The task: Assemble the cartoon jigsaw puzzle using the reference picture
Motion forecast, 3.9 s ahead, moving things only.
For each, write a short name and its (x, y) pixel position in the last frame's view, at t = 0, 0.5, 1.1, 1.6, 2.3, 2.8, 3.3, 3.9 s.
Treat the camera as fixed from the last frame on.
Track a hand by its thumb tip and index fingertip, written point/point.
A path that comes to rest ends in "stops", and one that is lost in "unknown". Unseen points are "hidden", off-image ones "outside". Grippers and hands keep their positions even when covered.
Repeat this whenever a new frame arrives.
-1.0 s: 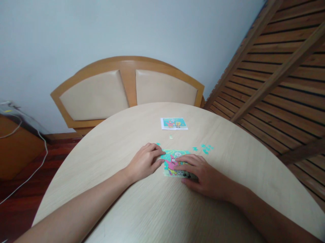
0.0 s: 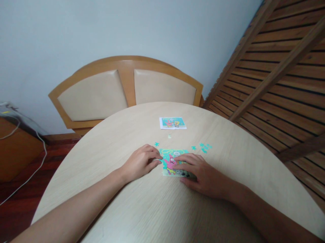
turquoise puzzle piece: (156, 144) (156, 144) (156, 144) (155, 147) (153, 151) (154, 151) (156, 152) (158, 153)
left hand: (162, 162)/(164, 161) (160, 167)/(163, 165) (153, 152)/(158, 151) (154, 152)/(159, 149) (152, 151)/(153, 152) (153, 154)/(153, 150) (155, 154)/(156, 151) (158, 153)/(159, 155)
right hand: (180, 180)/(170, 167) (181, 180)/(171, 167) (181, 179)/(172, 167) (209, 148)/(207, 144) stops

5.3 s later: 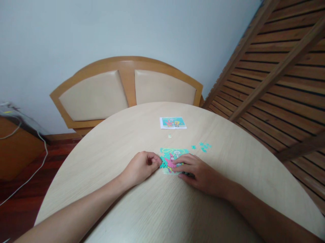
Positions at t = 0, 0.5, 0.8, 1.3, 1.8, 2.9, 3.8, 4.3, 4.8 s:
left hand: (161, 165)/(161, 168) (161, 164)/(162, 167) (159, 163)/(161, 164) (159, 164)/(162, 166) (159, 164)/(160, 168) (162, 168)/(165, 167) (158, 173)/(169, 165) (158, 169)/(170, 162) (161, 182)/(174, 166)
right hand: (180, 175)/(170, 171) (180, 175)/(170, 171) (180, 175)/(170, 170) (180, 175)/(170, 171) (179, 175)/(170, 170) (180, 176)/(171, 171) (204, 148)/(208, 150) (203, 152)/(204, 153) (199, 153)/(197, 154)

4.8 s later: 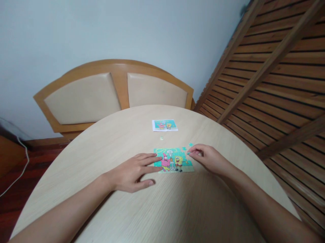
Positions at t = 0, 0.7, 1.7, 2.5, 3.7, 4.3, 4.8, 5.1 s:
turquoise puzzle piece: (188, 153) (187, 154) (187, 154) (184, 150) (175, 159) (187, 156) (185, 156) (184, 156)
left hand: (152, 184)/(165, 168) (152, 186)/(164, 170) (152, 185)/(163, 171) (151, 184)/(162, 175) (160, 175)/(165, 165) (155, 174)/(162, 168) stops
right hand: (189, 154)/(188, 154) (188, 156)/(185, 154) (189, 155)/(185, 154) (186, 151)/(182, 152) (177, 158)/(173, 158) (187, 154)/(184, 155) stops

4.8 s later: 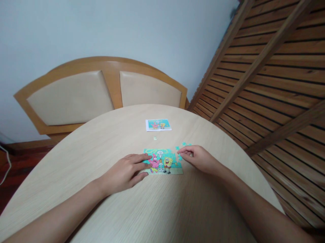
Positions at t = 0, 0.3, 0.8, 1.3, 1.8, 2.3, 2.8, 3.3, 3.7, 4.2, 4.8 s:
turquoise puzzle piece: (188, 146) (188, 146) (188, 146) (188, 146) (188, 146) (188, 146) (186, 147) (188, 150) (186, 152) (181, 149) (177, 151)
right hand: (180, 154)/(177, 155) (180, 153)/(176, 154) (179, 154)/(176, 154) (180, 153)/(175, 152) (185, 147)/(182, 147) (190, 147)/(188, 144) (188, 149)/(186, 147) (189, 152)/(189, 150) (187, 152)/(184, 150) (180, 150)/(176, 146) (176, 151)/(175, 151)

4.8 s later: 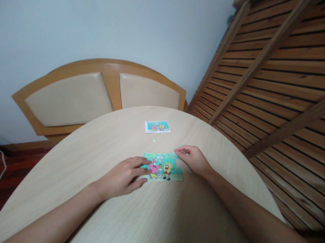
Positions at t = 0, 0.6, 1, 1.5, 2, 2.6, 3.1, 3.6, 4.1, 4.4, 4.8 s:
left hand: (145, 180)/(153, 174) (145, 180)/(153, 174) (142, 181)/(150, 174) (147, 183)/(156, 172) (148, 184)/(157, 173) (148, 183)/(157, 173) (147, 180)/(158, 172) (146, 180)/(157, 173) (147, 179)/(159, 171) stops
right hand: (175, 152)/(174, 152) (176, 153)/(175, 152) (177, 152)/(175, 151) (178, 151)/(178, 151) (178, 152)/(177, 152) (177, 159)/(176, 154) (178, 148)/(176, 147) (181, 148)/(180, 148) stops

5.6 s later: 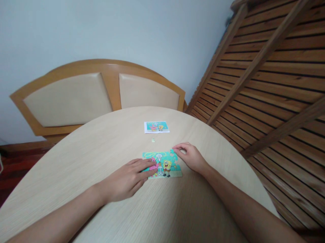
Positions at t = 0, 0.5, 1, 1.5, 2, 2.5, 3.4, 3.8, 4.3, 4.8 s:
turquoise puzzle piece: (173, 151) (172, 152) (172, 152) (178, 147) (178, 147) (178, 147) (178, 147) (176, 148) (172, 152) (171, 153)
right hand: (175, 150)/(173, 150) (174, 151)/(172, 151) (175, 151)/(173, 151) (187, 144)/(185, 145) (189, 150)/(188, 149) (189, 150)/(189, 150) (182, 149)/(182, 148) (178, 148)/(176, 147) (173, 151)/(170, 152) (172, 153)/(169, 152)

